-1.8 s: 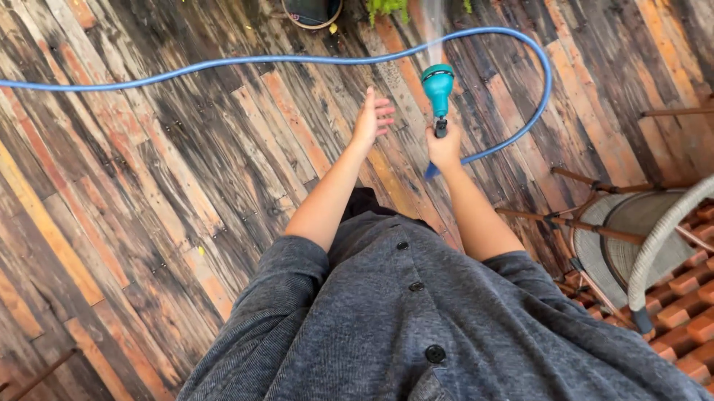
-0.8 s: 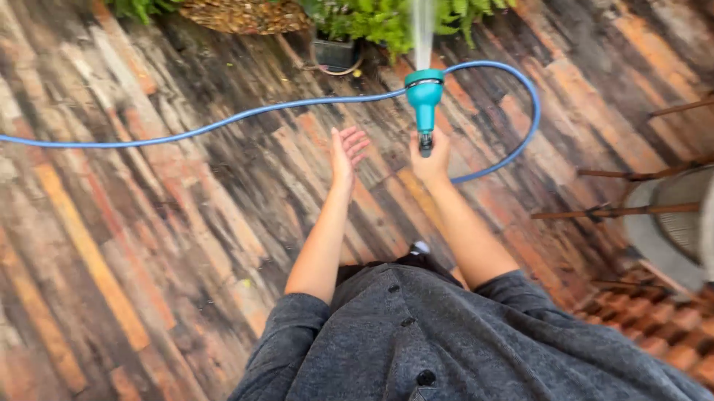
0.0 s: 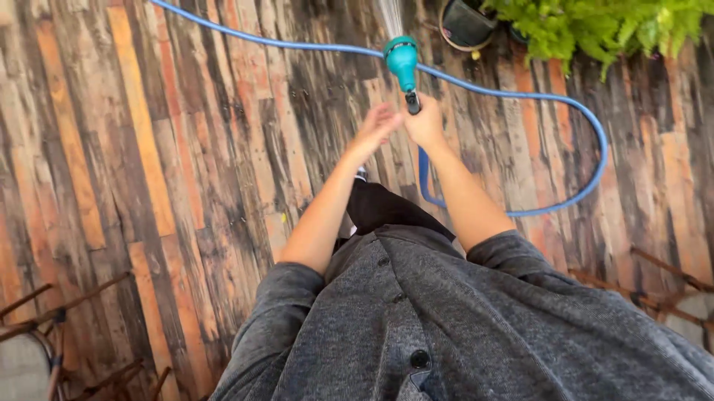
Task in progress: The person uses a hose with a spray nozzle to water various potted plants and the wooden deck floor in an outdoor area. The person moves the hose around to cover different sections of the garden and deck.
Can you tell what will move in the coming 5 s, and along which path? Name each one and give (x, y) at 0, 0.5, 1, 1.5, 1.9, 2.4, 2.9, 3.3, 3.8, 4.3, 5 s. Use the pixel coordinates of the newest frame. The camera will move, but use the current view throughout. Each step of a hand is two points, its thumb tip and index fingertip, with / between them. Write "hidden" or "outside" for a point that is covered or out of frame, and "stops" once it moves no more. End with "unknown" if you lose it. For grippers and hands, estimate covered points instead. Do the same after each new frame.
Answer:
teal spray nozzle with blue hose: (404, 67) outside outside outside outside outside outside outside outside outside outside
left hand: (397, 118)/(389, 104) (379, 23)/(369, 12) outside outside outside outside outside outside outside stops
right hand: (404, 107)/(408, 107) (358, 28)/(362, 32) outside outside outside outside outside outside outside outside outside

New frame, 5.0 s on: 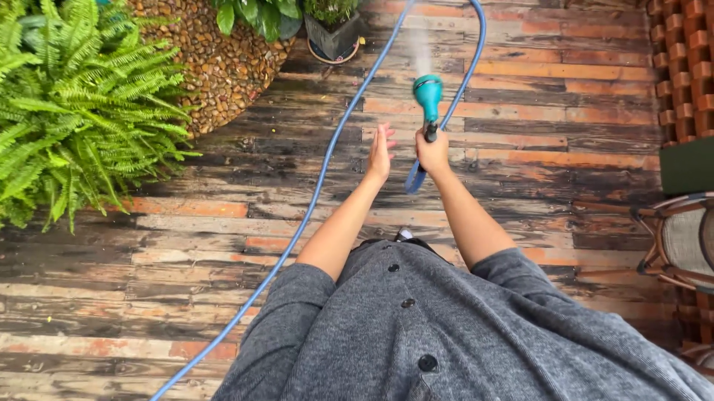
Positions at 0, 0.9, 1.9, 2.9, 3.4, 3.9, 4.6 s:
teal spray nozzle with blue hose: (430, 100) (455, 71) (443, 69) outside outside (374, 35) (354, 54)
left hand: (379, 128)/(388, 121) (374, 117)/(385, 110) (350, 99)/(364, 88) (297, 56)/(307, 38) (314, 47)/(332, 33) outside/(372, 5) (342, 20)/(350, 35)
right hand: (416, 134)/(415, 139) (433, 111)/(431, 117) (426, 108)/(426, 115) (388, 17)/(394, 35) (363, 37)/(365, 45) (360, 72)/(358, 67) (350, 90)/(350, 86)

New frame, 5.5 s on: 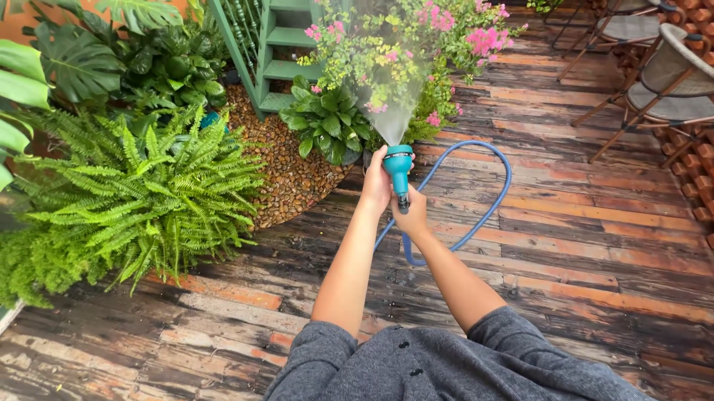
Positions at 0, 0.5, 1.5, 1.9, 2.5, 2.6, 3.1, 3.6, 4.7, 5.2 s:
teal spray nozzle with blue hose: (398, 170) (395, 161) (408, 99) (405, 113) (417, 144) (428, 140) (463, 128) (482, 123) (304, 184) (301, 195)
left hand: (383, 145)/(404, 149) (391, 138)/(393, 149) (396, 164)/(386, 129) (382, 159)/(386, 140) (349, 179)/(362, 171) (355, 179)/(369, 172) (372, 179)/(387, 173) (377, 180)/(392, 174) (291, 204)/(310, 199) (284, 192)/(309, 188)
right hand: (394, 193)/(393, 188) (390, 187)/(391, 184) (398, 131)/(404, 136) (404, 142)/(408, 146) (410, 174)/(412, 178) (417, 170)/(421, 179) (444, 160)/(447, 169) (457, 152)/(457, 162) (321, 212)/(324, 212) (314, 223)/(314, 221)

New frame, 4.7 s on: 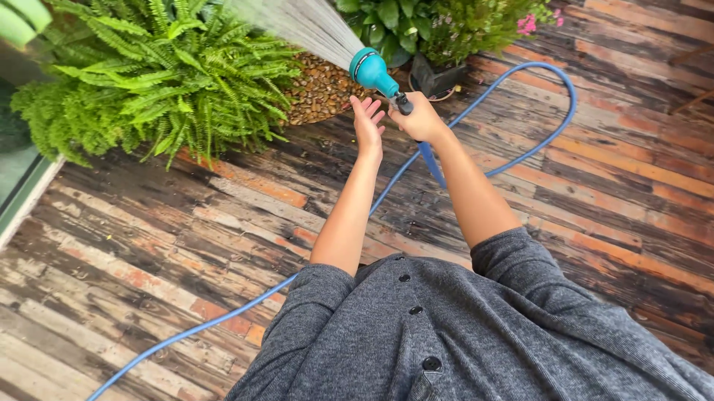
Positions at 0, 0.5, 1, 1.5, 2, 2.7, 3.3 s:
teal spray nozzle with blue hose: (376, 76) (366, 89) (424, 88) (437, 90) (427, 60) (425, 35) (432, 25)
left hand: (352, 99)/(369, 97) (348, 83)/(373, 83) (410, 59)/(429, 65) (437, 62)/(435, 83) (423, 33)/(424, 57) (419, 9)/(419, 30) outside/(429, 10)
right hand: (389, 114)/(392, 114) (376, 126)/(377, 124) (417, 122)/(417, 118) (425, 121)/(426, 114) (415, 97)/(416, 87) (409, 72)/(415, 71) (419, 58)/(426, 60)

